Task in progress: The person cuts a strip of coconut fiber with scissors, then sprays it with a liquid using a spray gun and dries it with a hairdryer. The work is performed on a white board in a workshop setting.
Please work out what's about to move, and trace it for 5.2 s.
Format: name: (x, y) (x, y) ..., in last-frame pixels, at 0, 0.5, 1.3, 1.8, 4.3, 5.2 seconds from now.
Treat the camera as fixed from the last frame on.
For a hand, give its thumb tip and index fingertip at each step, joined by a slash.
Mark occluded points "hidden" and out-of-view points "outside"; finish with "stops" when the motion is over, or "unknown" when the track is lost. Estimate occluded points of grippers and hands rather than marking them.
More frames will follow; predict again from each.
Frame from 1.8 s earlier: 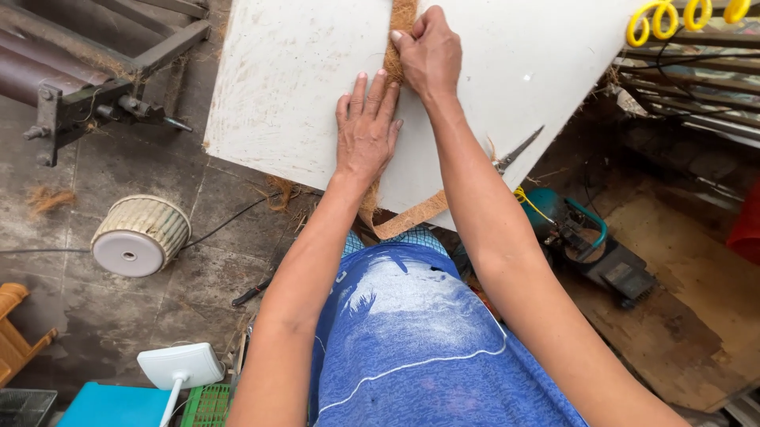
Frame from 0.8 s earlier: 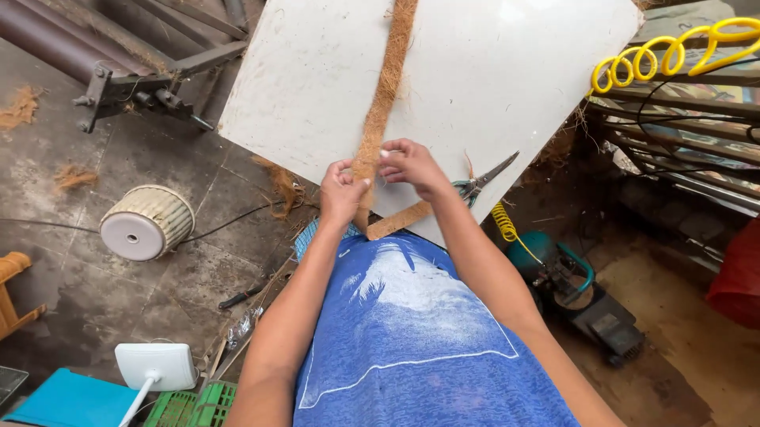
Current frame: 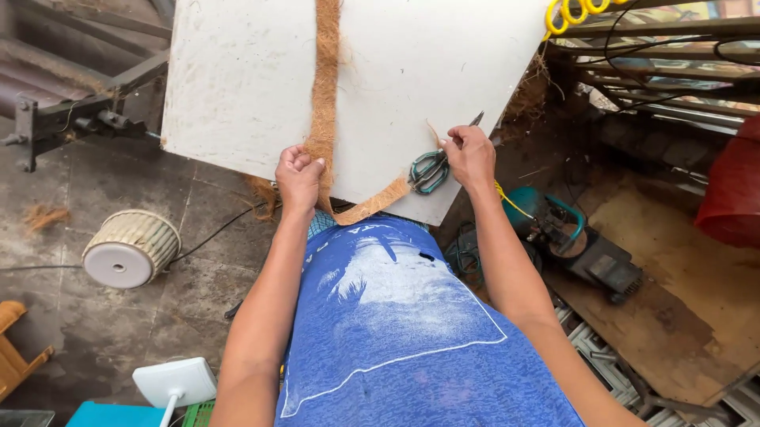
long brown coconut fiber strip: (323, 101) (320, 107) (320, 117) (321, 115) (331, 64) outside
metal spray gun with canister: hidden hidden hidden hidden outside (683, 28)
small tuft of coconut fiber: (436, 136) (436, 121) hidden hidden hidden hidden
left hand: (322, 163)/(306, 145) (308, 159)/(293, 141) (306, 163)/(297, 144) (308, 162)/(299, 143) outside outside
right hand: (443, 141)/(451, 135) (439, 114)/(441, 118) (331, 83)/(343, 93) (325, 80)/(352, 94) outside outside/(759, 28)

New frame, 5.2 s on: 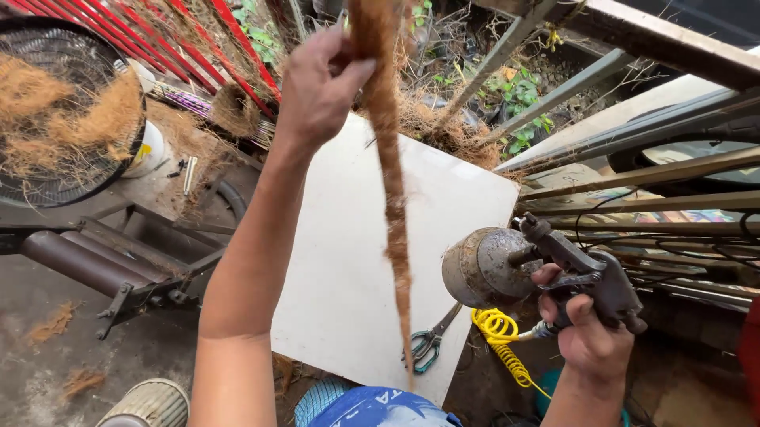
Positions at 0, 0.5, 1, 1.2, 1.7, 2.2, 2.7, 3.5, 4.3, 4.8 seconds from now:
long brown coconut fiber strip: (393, 196) (391, 177) (389, 163) (389, 163) (389, 163) (388, 165) (387, 150) (386, 162) (301, 169) (297, 173)
metal spray gun with canister: (522, 261) (519, 273) (465, 209) (464, 199) (478, 179) (486, 213) (468, 240) (429, 246) (380, 231) (373, 227)
right hand: (578, 297)/(575, 261) (551, 305)/(553, 270) (456, 215)/(471, 200) (456, 205)/(467, 196) (480, 182)/(495, 162) (483, 218)/(489, 215) (471, 245)/(473, 238) (429, 254)/(432, 232) (374, 237)/(378, 214) (364, 228)/(373, 212)

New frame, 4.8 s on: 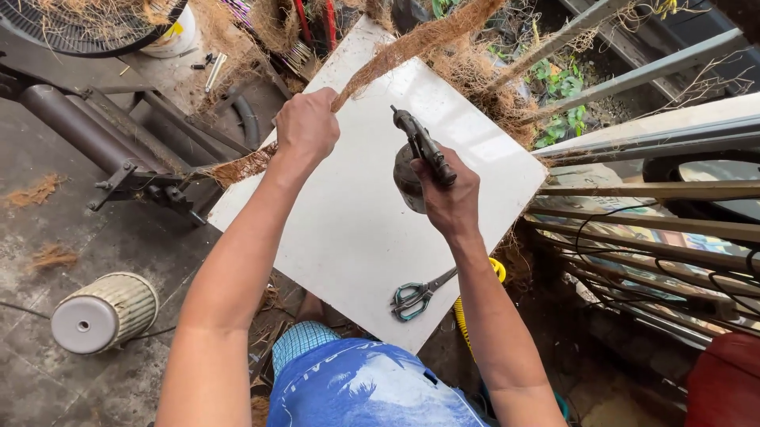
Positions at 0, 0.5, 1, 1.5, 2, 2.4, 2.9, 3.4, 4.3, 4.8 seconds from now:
long brown coconut fiber strip: (360, 79) (365, 74) (384, 84) (395, 90) (401, 92) (401, 96) (406, 98) (406, 93) (398, 98) (378, 105)
metal spray gun with canister: (418, 160) (436, 142) (477, 120) (493, 111) (480, 115) (487, 108) (519, 81) (556, 45) (517, 76) (480, 109)
left hand: (321, 116)/(332, 104) (324, 116)/(335, 104) (331, 125)/(345, 112) (339, 141)/(352, 128) (344, 150)/(359, 138) (348, 155)/(361, 143) (343, 163)/(359, 150) (341, 161)/(354, 156) (336, 169)/(348, 162) (335, 164)/(348, 148)
right hand: (410, 158)/(421, 146) (432, 138)/(442, 138) (475, 109)/(483, 120) (488, 97)/(501, 114) (474, 109)/(485, 118) (487, 100)/(498, 113) (515, 76)/(530, 95) (556, 31)/(570, 48) (513, 51)/(528, 76) (472, 97)/(494, 116)

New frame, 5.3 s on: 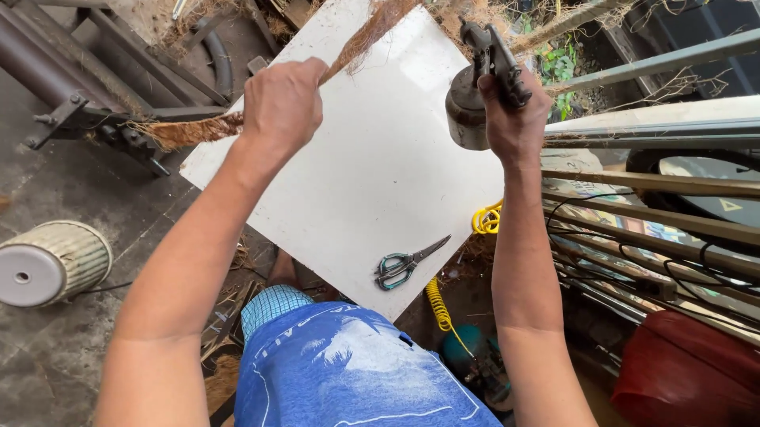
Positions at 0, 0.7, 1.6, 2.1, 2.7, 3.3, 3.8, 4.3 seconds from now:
long brown coconut fiber strip: (356, 45) (341, 37) (362, 53) (374, 73) (388, 49) (409, 51) (420, 52) (413, 51)
metal spray gun with canister: (480, 91) (426, 121) (501, 183) (468, 173) (416, 156) (461, 144) (486, 150) (467, 143)
left hand: (298, 85)/(313, 84) (301, 83)/(314, 63) (278, 42)/(305, 45) (264, 117)/(286, 76) (290, 93)/(322, 56) (302, 93)/(333, 55) (306, 94)/(335, 51) (323, 99)/(338, 54)
right hand: (480, 76)/(489, 87) (418, 128)/(426, 120) (519, 185)/(506, 185) (475, 161)/(467, 178) (417, 143)/(418, 160) (471, 119)/(464, 135) (506, 119)/(498, 137) (481, 112)/(472, 130)

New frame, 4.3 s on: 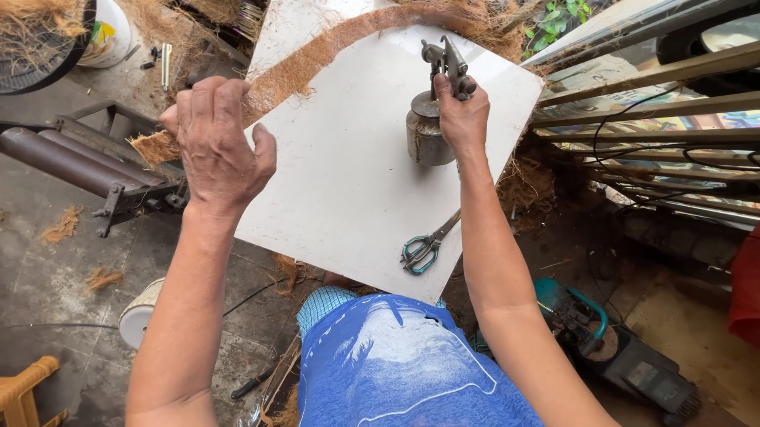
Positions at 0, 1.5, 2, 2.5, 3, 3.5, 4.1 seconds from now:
long brown coconut fiber strip: (318, 52) (286, 46) (260, 62) (211, 71) (213, 76) (212, 85) (193, 106)
metal spray gun with canister: (436, 109) (389, 184) (360, 199) (287, 215) (286, 222) (297, 190) (357, 156)
left hand: (254, 133)/(243, 89) (259, 158)/(232, 131) (277, 229)/(276, 223) (199, 200)/(186, 183) (196, 209)/(185, 186) (202, 225)/(190, 201) (168, 233)/(182, 238)
right hand: (435, 73)/(440, 92) (393, 173)/(390, 175) (359, 188)/(360, 189) (279, 219)/(281, 197) (279, 226)/(284, 214) (283, 184)/(299, 185) (355, 141)/(359, 145)

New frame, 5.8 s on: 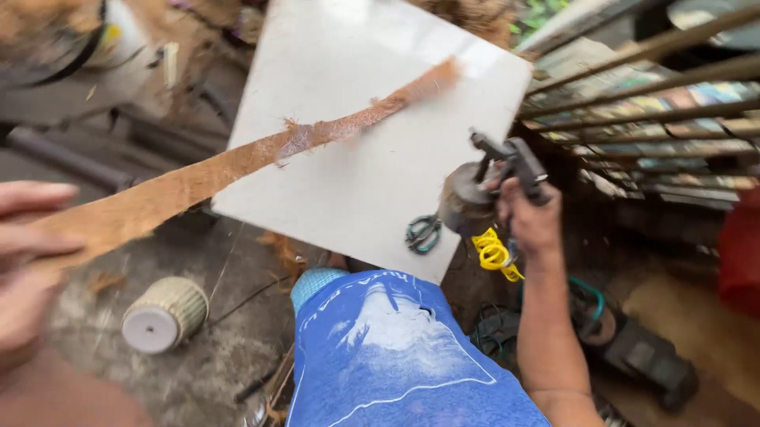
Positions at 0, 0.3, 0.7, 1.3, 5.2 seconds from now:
long brown coconut fiber strip: (279, 146) (243, 162) (239, 160) (258, 150) (446, 107)
metal spray gun with canister: (483, 186) (356, 216) (317, 215) (299, 222) outside
left hand: (73, 254)/(76, 253) (100, 257)/(122, 253) (102, 256)/(130, 252) (118, 241)/(144, 235) (359, 223)/(378, 182)
right hand: (510, 178)/(499, 170) (341, 215)/(341, 202) (290, 215)/(297, 212) (279, 231)/(285, 226) outside

